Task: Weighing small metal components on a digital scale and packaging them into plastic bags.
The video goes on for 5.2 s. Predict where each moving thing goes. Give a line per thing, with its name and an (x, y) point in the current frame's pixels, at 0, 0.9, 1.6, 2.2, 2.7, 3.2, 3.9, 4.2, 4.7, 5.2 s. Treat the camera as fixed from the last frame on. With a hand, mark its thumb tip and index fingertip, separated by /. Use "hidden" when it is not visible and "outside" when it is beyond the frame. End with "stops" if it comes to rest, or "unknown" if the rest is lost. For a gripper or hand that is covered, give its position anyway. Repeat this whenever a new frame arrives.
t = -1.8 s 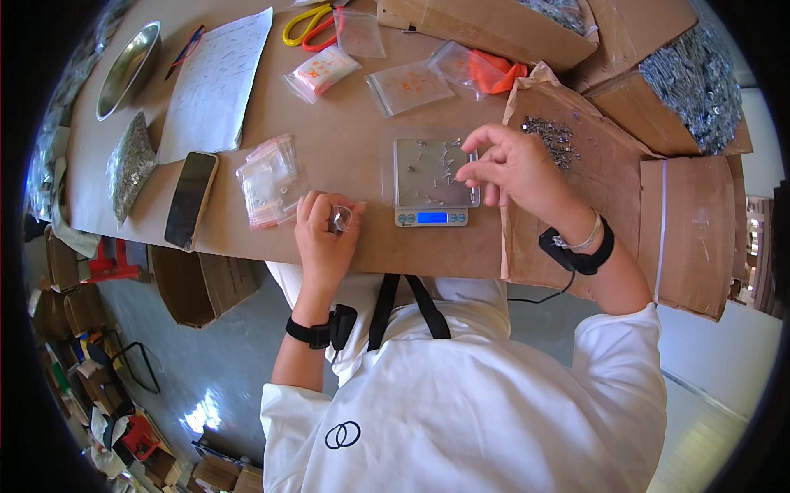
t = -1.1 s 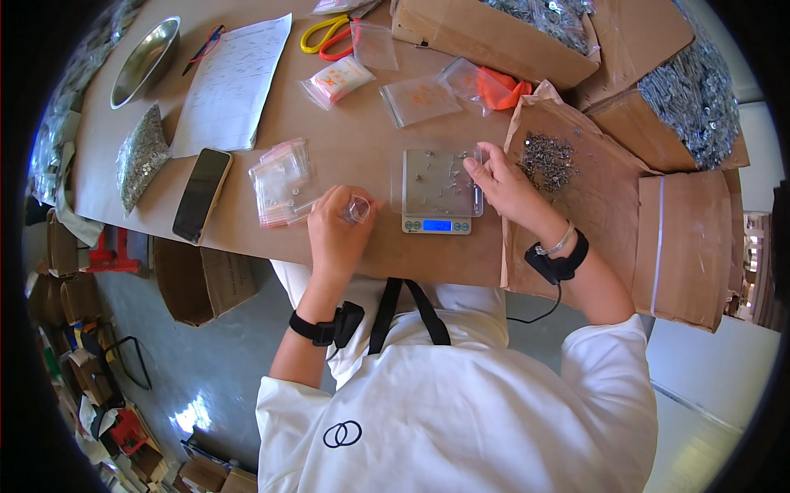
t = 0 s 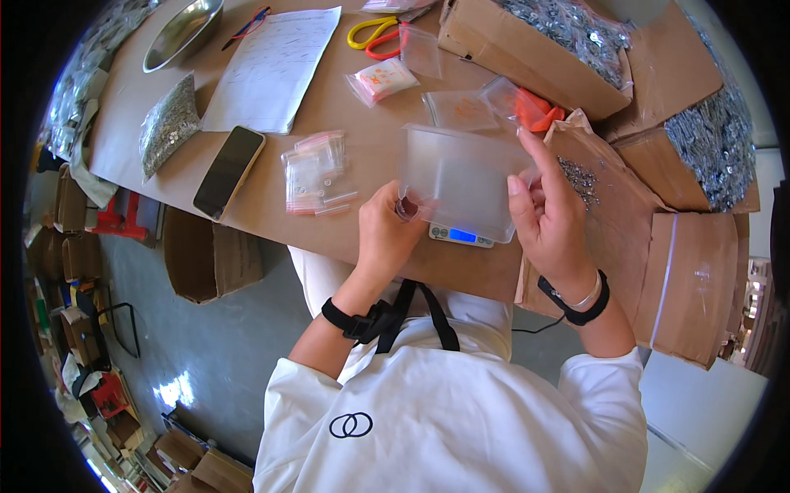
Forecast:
clear plastic weighing tray: (463, 182) (478, 194) stops
small clear zip bag: (406, 208) (412, 252) (432, 259) (446, 256) (453, 278) (449, 304) hidden hidden hidden hidden
small clear zip bag: hidden hidden hidden hidden hidden hidden hidden hidden (320, 182) (340, 196)
batch of small metal pins: (406, 210) (409, 253) (428, 261) (448, 264) (451, 285) hidden hidden hidden hidden hidden
batch of small metal pins: hidden hidden hidden hidden hidden hidden (574, 206) (570, 197) (520, 184) (486, 196)
left hand: (429, 207)/(411, 206) (442, 249)/(421, 250) (463, 263)/(440, 257) (442, 263)/(441, 241) (436, 269)/(434, 264) (440, 305)/(436, 298) (395, 279)/(394, 277) (380, 271)/(382, 258) (340, 204)/(349, 183) (322, 185)/(322, 174)
right hand: (517, 177)/(527, 131) (562, 187)/(564, 184) (454, 270)/(445, 241) (466, 262)/(475, 252) (476, 271)/(473, 263) (455, 307)/(462, 295) (557, 218)/(581, 191) (560, 202)/(568, 190) (505, 189)/(503, 183) (532, 162)/(512, 166)

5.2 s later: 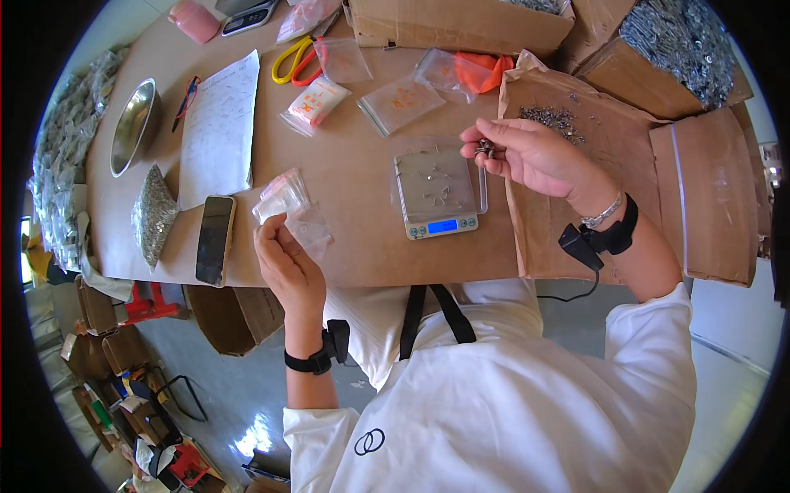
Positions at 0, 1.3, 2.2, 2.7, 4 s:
clear plastic weighing tray: (439, 182) (439, 182) (439, 182) (439, 182) (417, 176)
small clear zip bag: (309, 232) (329, 265) (330, 257) (360, 247) (373, 222)
batch of small metal pins: (437, 182) (437, 182) (437, 182) (437, 182) (420, 187)
left hand: (288, 228)/(285, 217) (332, 258)/(324, 258) (349, 248)/(339, 246) (370, 240)/(363, 232) (389, 215)/(374, 210)
right hand: (483, 128)/(465, 139) (515, 127)/(493, 131) (521, 137)/(519, 136) (445, 174)/(444, 168) (462, 149)/(456, 122)

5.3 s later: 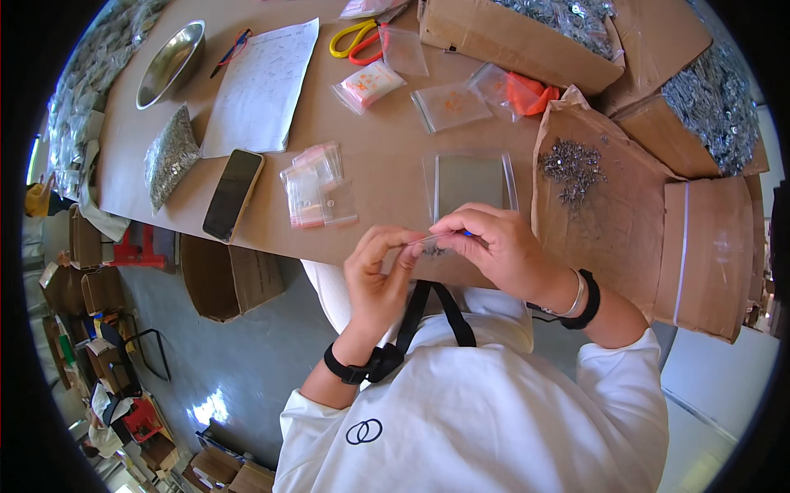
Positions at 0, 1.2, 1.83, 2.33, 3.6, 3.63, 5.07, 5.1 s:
small clear zip bag: (337, 205) (337, 205) (339, 202) (369, 222) (384, 248) (385, 248) (383, 225) (384, 224)
batch of small metal pins: hidden (555, 152) (537, 160) (484, 199) stops
left hand: (427, 255)/(422, 236) (420, 292)/(418, 283) (394, 264)/(357, 208) (373, 273)/(378, 240) (361, 244)/(373, 234) (361, 242)/(372, 234) (397, 220)/(388, 215) (400, 220)/(390, 216)
right hand: (443, 242)/(444, 228) (542, 173)/(555, 139) (529, 170)/(524, 164) (496, 172)/(490, 172) (497, 185)/(488, 180) (499, 182)/(487, 178) (532, 162)/(542, 142) (522, 165)/(532, 148)

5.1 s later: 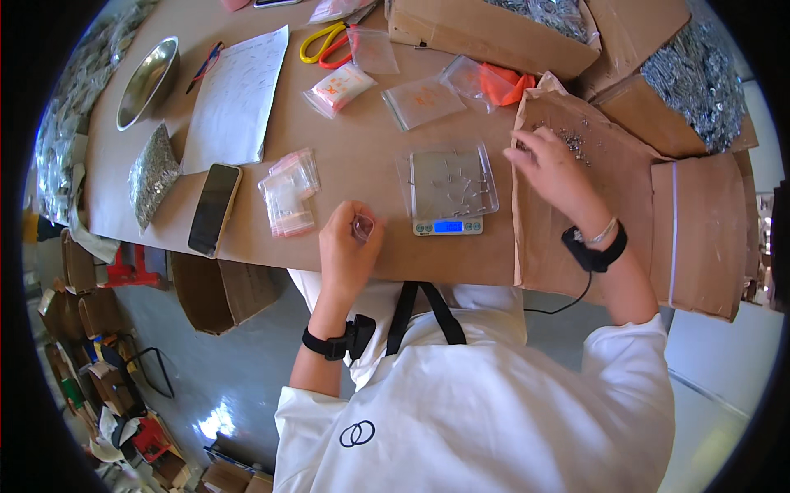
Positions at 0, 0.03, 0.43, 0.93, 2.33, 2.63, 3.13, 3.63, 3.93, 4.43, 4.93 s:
clear plastic weighing tray: (449, 181) (449, 181) (450, 178) (424, 176) (447, 178) stops
small clear zip bag: (362, 227) (363, 226) (381, 221) (395, 215) (426, 241) (375, 270) (363, 249) (453, 213) (453, 189) (456, 195) (456, 195)
batch of small metal pins: (463, 192) (463, 192) (462, 188) (382, 217) (426, 252) (369, 285) (359, 255) (401, 224) (423, 209) (454, 187) (454, 187)
left hand: (378, 221)/(368, 217) (380, 220)/(370, 217) (395, 215)/(386, 211) (405, 214)/(390, 213) (450, 256)/(425, 213) (353, 252)/(389, 239) (381, 257)/(387, 236) (429, 257)/(408, 189) (390, 246)/(377, 208) (386, 246)/(377, 213) (388, 237)/(396, 183)
right hand: (512, 152)/(522, 131) (502, 156)/(511, 137) (486, 157)/(483, 135) (478, 157)/(480, 107) (468, 199)/(467, 190) (549, 172)/(556, 154) (545, 177)/(543, 157) (467, 208)/(472, 199) (475, 186)/(481, 182) (489, 194)/(494, 173) (553, 177)/(557, 151)

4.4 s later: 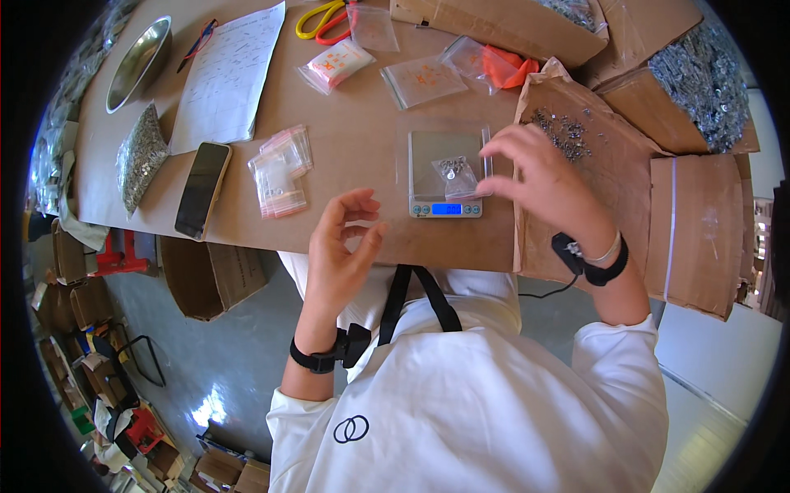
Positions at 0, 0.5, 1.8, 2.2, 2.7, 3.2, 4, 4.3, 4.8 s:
small clear zip bag: (454, 176) (454, 176) (453, 185) (461, 201) (456, 228) (453, 274) (437, 306) hidden hidden
batch of small metal pins: (453, 169) (453, 169) (457, 179) (462, 198) hidden hidden hidden hidden hidden
left hand: (381, 228)/(372, 193) (383, 218)/(394, 162) (453, 191)/(439, 188) (455, 215)/(447, 204) (452, 243)/(462, 230) (422, 264)/(425, 256) (423, 307)/(421, 298) (393, 281)/(391, 281) (350, 254)/(333, 220)
right hand: (489, 177)/(495, 156) (552, 164)/(557, 138) (530, 178)/(525, 169) (494, 214)/(490, 200) (479, 236)/(470, 211) (476, 267)/(477, 259) (462, 312)/(460, 300) (553, 191)/(564, 155) (549, 188)/(557, 160)

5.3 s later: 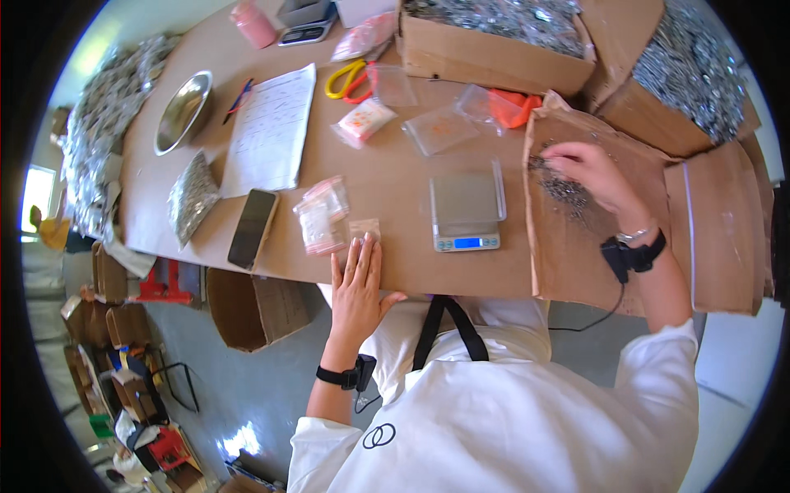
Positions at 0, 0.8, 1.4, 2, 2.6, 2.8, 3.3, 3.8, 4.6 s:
clear plastic weighing tray: (464, 197) (464, 197) (464, 197) (478, 192) (485, 189) (478, 198) (476, 201) (476, 201) (466, 201)
small clear zip bag: (364, 230) (330, 253) (399, 229) hidden hidden hidden (385, 268) (380, 261) (407, 234)
batch of small metal pins: (543, 164) (477, 206) (477, 206) (493, 203) (499, 196) (490, 204) (485, 210) (485, 210) (473, 207)
left hand: (404, 293)/(373, 244) (312, 261)/(322, 247) (404, 232)/(397, 219) (430, 226)/(429, 213) (469, 227)/(472, 211) (459, 233)/(461, 222) (391, 269)/(388, 255) (397, 257)/(386, 254) (418, 228)/(408, 229)
right hand: (553, 162)/(544, 160) (510, 164)/(495, 163) (503, 174)/(489, 173) (496, 185)/(485, 185) (534, 161)/(526, 166) (526, 164)/(516, 166) (515, 174)/(508, 180) (538, 175)/(542, 170) (507, 173)/(504, 155)

